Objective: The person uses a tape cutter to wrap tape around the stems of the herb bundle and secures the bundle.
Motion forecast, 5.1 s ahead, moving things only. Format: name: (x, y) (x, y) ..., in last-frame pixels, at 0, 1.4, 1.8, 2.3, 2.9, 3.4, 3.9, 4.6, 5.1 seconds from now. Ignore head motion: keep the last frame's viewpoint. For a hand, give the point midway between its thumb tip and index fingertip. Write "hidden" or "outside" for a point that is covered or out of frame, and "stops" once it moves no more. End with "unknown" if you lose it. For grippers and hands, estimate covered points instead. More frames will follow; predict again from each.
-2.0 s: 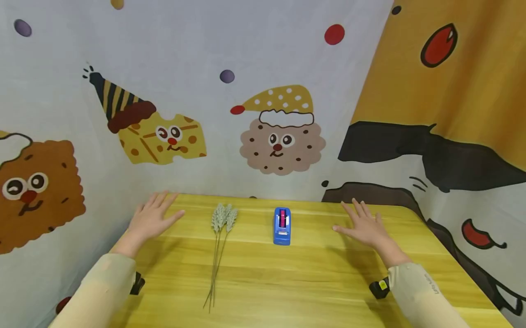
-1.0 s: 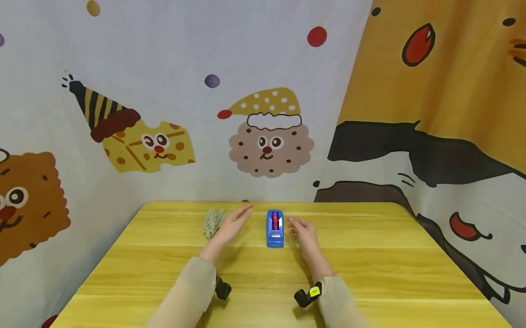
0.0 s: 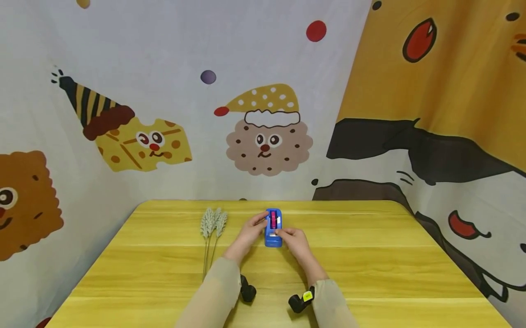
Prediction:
right hand: (278, 233) (275, 232) (275, 232) (274, 232) (275, 232) (275, 232) (275, 238) (275, 247) (276, 256)

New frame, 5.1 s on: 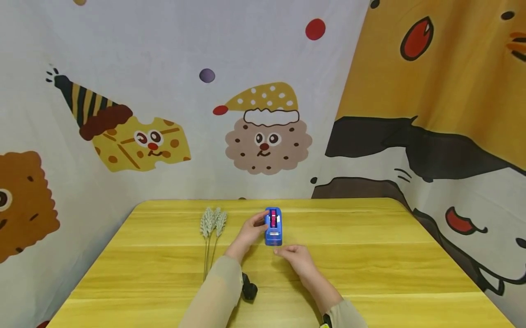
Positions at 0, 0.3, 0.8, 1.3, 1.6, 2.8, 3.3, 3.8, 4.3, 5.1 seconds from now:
strip of clear tape: (275, 239) (275, 242) (276, 247) (276, 250) stops
left hand: (270, 219) (270, 219) (269, 219) (270, 219) (270, 219) (233, 213) (203, 236) (212, 249) (211, 255) (207, 236)
right hand: (277, 254) (277, 260) (279, 270) (278, 276) stops

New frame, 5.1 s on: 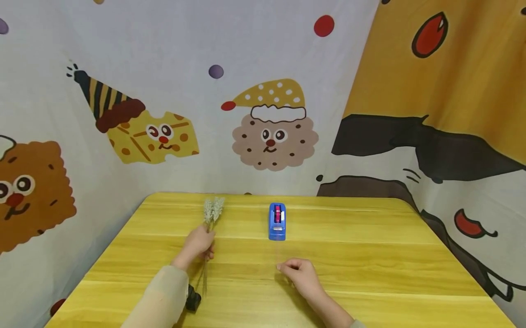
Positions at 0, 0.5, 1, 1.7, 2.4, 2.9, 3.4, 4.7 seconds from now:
pale green herb bundle: (209, 234) (206, 221) (209, 209) (224, 223) (251, 298) (269, 291) (276, 266) (284, 260)
strip of clear tape: (278, 247) (278, 247) (278, 244) (278, 240) (278, 238) (279, 232) (280, 231) (279, 247)
left hand: (213, 229) (208, 224) (210, 218) (222, 237) (243, 299) (262, 296) (271, 274) (275, 269)
right hand: (279, 270) (279, 270) (279, 266) (284, 259) (281, 256) (283, 247) (283, 245) (281, 266)

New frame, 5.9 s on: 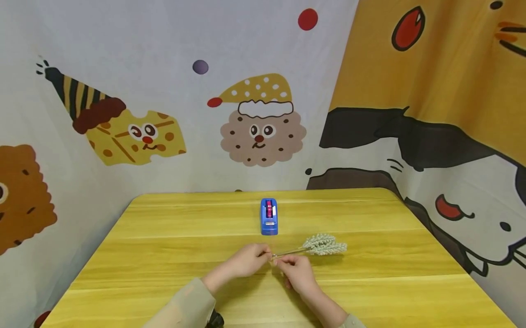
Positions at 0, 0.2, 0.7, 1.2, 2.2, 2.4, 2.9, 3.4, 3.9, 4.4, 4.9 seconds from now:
right hand: (275, 264) (275, 262) (274, 260) (274, 258) (276, 258) (276, 258) (275, 259) (275, 256) (283, 262) (284, 249) (281, 264)

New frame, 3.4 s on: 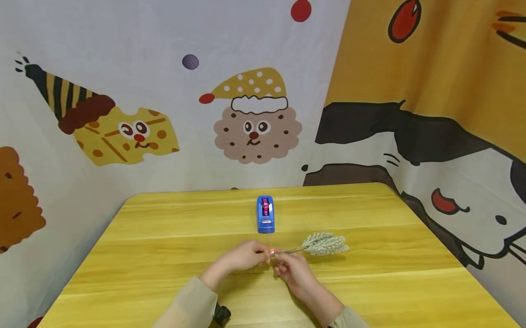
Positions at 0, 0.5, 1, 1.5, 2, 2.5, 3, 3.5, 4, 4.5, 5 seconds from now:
right hand: (272, 255) (279, 261) (280, 248) (278, 263) (278, 264) (277, 263) (278, 261) (276, 260) stops

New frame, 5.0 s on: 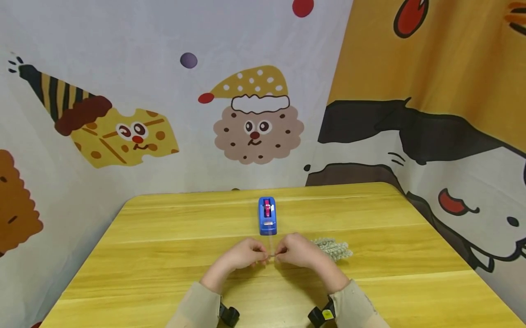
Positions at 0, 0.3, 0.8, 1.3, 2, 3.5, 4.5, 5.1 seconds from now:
pale green herb bundle: (279, 256) (279, 254) (278, 254) (278, 253) (278, 250) (278, 247) stops
left hand: (268, 260) (268, 258) (268, 258) (267, 257) (268, 256) (268, 251) stops
right hand: (277, 262) (278, 261) (278, 257) (277, 257) (279, 254) (278, 250) stops

